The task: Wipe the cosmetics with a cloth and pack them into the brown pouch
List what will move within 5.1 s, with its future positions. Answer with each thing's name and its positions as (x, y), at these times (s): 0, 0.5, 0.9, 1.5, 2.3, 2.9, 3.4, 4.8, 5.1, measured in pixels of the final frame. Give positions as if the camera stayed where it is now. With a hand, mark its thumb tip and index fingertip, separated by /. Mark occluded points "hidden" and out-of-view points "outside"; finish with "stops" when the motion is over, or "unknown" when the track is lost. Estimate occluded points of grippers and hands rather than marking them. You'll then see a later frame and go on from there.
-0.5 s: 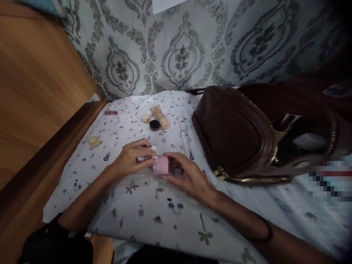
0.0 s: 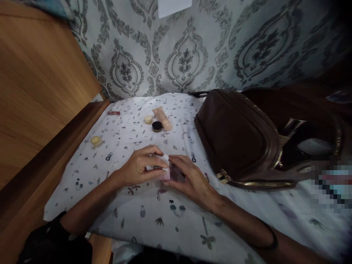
pink round jar: (166, 172) (164, 167) (168, 165) (165, 174) (166, 170) (161, 173) (167, 165) stops
white wiping cloth: (162, 161) (153, 154) (154, 158) (158, 161) (154, 162) (148, 160) (150, 162) (153, 157) (154, 159)
left hand: (166, 171)/(168, 168) (159, 160)/(159, 160) (159, 164)/(160, 161) (165, 168)/(167, 164) (161, 171)/(161, 166) (155, 169)/(157, 164) (158, 170)/(157, 166) (160, 166)/(158, 162) (161, 166)/(160, 162)
right hand: (163, 181)/(163, 162) (165, 176)/(165, 157) (165, 176)/(170, 152) (164, 183)/(162, 162) (165, 179)/(167, 153) (163, 186)/(161, 161) (166, 172)/(168, 156) (166, 177)/(165, 157) (165, 177)/(168, 163)

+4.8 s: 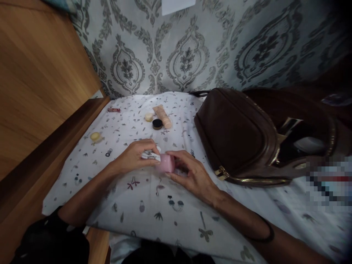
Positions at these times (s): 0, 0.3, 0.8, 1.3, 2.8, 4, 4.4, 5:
pink round jar: (166, 164) (167, 163) (163, 168) (169, 166) (174, 160) hidden (178, 164) (173, 165)
white wiping cloth: (154, 153) (155, 155) (150, 154) (155, 156) (159, 154) (172, 168) (163, 157) (159, 155)
left hand: (161, 162)/(158, 158) (162, 162)/(160, 158) (159, 160)/(157, 156) (164, 165)/(162, 160) (166, 158)/(165, 157) (178, 178)/(179, 174) (171, 165)/(171, 162) (166, 155)/(166, 154)
right hand: (166, 173)/(165, 154) (165, 173)/(168, 159) (165, 177)/(164, 157) (165, 177)/(169, 147) (167, 168)/(172, 150) (165, 182)/(171, 166) (170, 171)/(177, 153) (168, 173)/(173, 156)

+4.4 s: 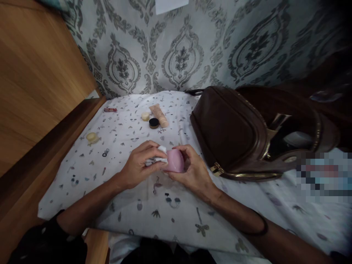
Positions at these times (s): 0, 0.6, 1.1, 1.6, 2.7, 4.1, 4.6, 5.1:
pink round jar: (174, 161) (170, 162) (168, 170) (170, 160) (271, 100) (256, 120) (264, 123) (264, 123)
white wiping cloth: (159, 155) (155, 153) (162, 159) (155, 152) (161, 162) stops
left hand: (167, 162)/(167, 159) (162, 153)/(163, 152) (167, 166)/(170, 163) (161, 154)/(162, 151) (169, 157)/(164, 159) (171, 161)/(166, 159) (168, 160)/(165, 159) (168, 159)/(167, 159)
right hand: (166, 169)/(173, 151) (165, 171)/(169, 154) (161, 176)/(163, 162) (165, 170)/(167, 149) (268, 109)/(271, 86) (263, 123)/(254, 118) (299, 115)/(283, 117) (308, 166)/(285, 163)

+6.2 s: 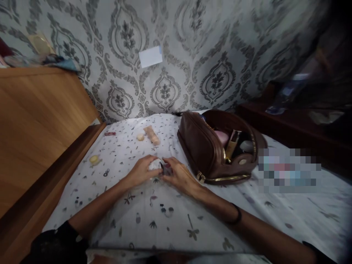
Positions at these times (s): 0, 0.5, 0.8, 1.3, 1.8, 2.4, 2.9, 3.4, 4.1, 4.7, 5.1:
white wiping cloth: (155, 165) (153, 170) (152, 171) (148, 170) (153, 173) (161, 175) (154, 172) (155, 176) (150, 173) (152, 177) (150, 177)
amber jar with black lid: (163, 169) (160, 176) (158, 177) (156, 175) (158, 179) (160, 176) (162, 173) (165, 172) (162, 175) (159, 180) (157, 181)
left hand: (161, 167)/(161, 161) (158, 167)/(154, 169) (156, 166)/(151, 173) (152, 165)/(148, 171) (156, 169)/(158, 170) (159, 181)/(166, 181) (156, 171)/(159, 168) (161, 176)/(157, 172) (153, 162)/(152, 172) (157, 166)/(159, 169) (154, 166)/(154, 173)
right hand: (161, 176)/(160, 163) (158, 182)/(157, 173) (158, 184)/(158, 174) (157, 182)/(155, 171) (159, 185)/(159, 164) (163, 180)/(161, 158) (158, 181)/(160, 158) (160, 177)/(159, 165) (158, 185)/(156, 167) (156, 187)/(156, 173) (157, 190)/(157, 171)

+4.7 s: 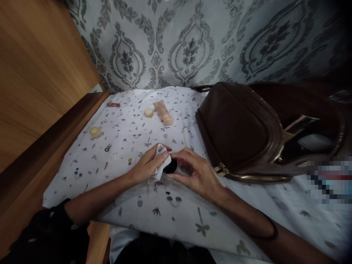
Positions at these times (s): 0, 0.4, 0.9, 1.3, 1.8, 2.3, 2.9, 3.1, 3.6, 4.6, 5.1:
white wiping cloth: (162, 161) (160, 160) (155, 164) (154, 166) (152, 163) (165, 165) (164, 167) (161, 166) (160, 171) hidden hidden
amber jar with black lid: (171, 166) (167, 166) (166, 167) (165, 168) (167, 164) (172, 160) (179, 164) (176, 167) (244, 146) (289, 138) hidden
left hand: (170, 150)/(171, 153) (166, 149)/(164, 156) (165, 145)/(166, 153) (168, 148)/(168, 154) (169, 147)/(165, 152) (171, 158)/(174, 156) (174, 174)/(179, 153) (171, 158)/(175, 158) (168, 164)/(173, 159) unknown
right hand: (166, 174)/(167, 157) (166, 175)/(168, 154) (168, 173)/(164, 159) (167, 175)/(163, 161) (166, 172)/(167, 158) (168, 166)/(170, 161) (184, 158)/(178, 167) (182, 164)/(172, 162) (249, 162)/(240, 130) (300, 146)/(269, 131) (330, 142)/(309, 148)

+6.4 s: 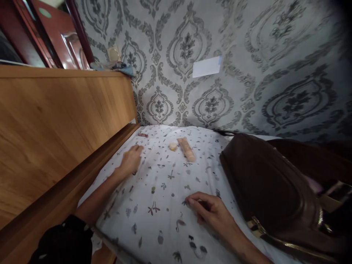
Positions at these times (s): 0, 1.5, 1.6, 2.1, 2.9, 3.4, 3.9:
white wiping cloth: hidden (188, 196) (187, 195) (190, 200) (190, 196) (197, 198) (191, 196)
small yellow jar: hidden (202, 200) (202, 198) (206, 192) (200, 201) (208, 200) (204, 195)
left hand: (138, 157)/(145, 153) (201, 182)/(199, 180) (199, 179)/(197, 180) (202, 185)/(196, 185) (198, 188)/(196, 192) (198, 209)/(207, 189) (202, 198)/(192, 195)
right hand: (186, 198)/(186, 206) (194, 212)/(195, 196) (194, 210)/(196, 194) (196, 202)/(200, 191) (190, 207)/(193, 200) (199, 197)/(200, 206) (195, 205)/(197, 197)

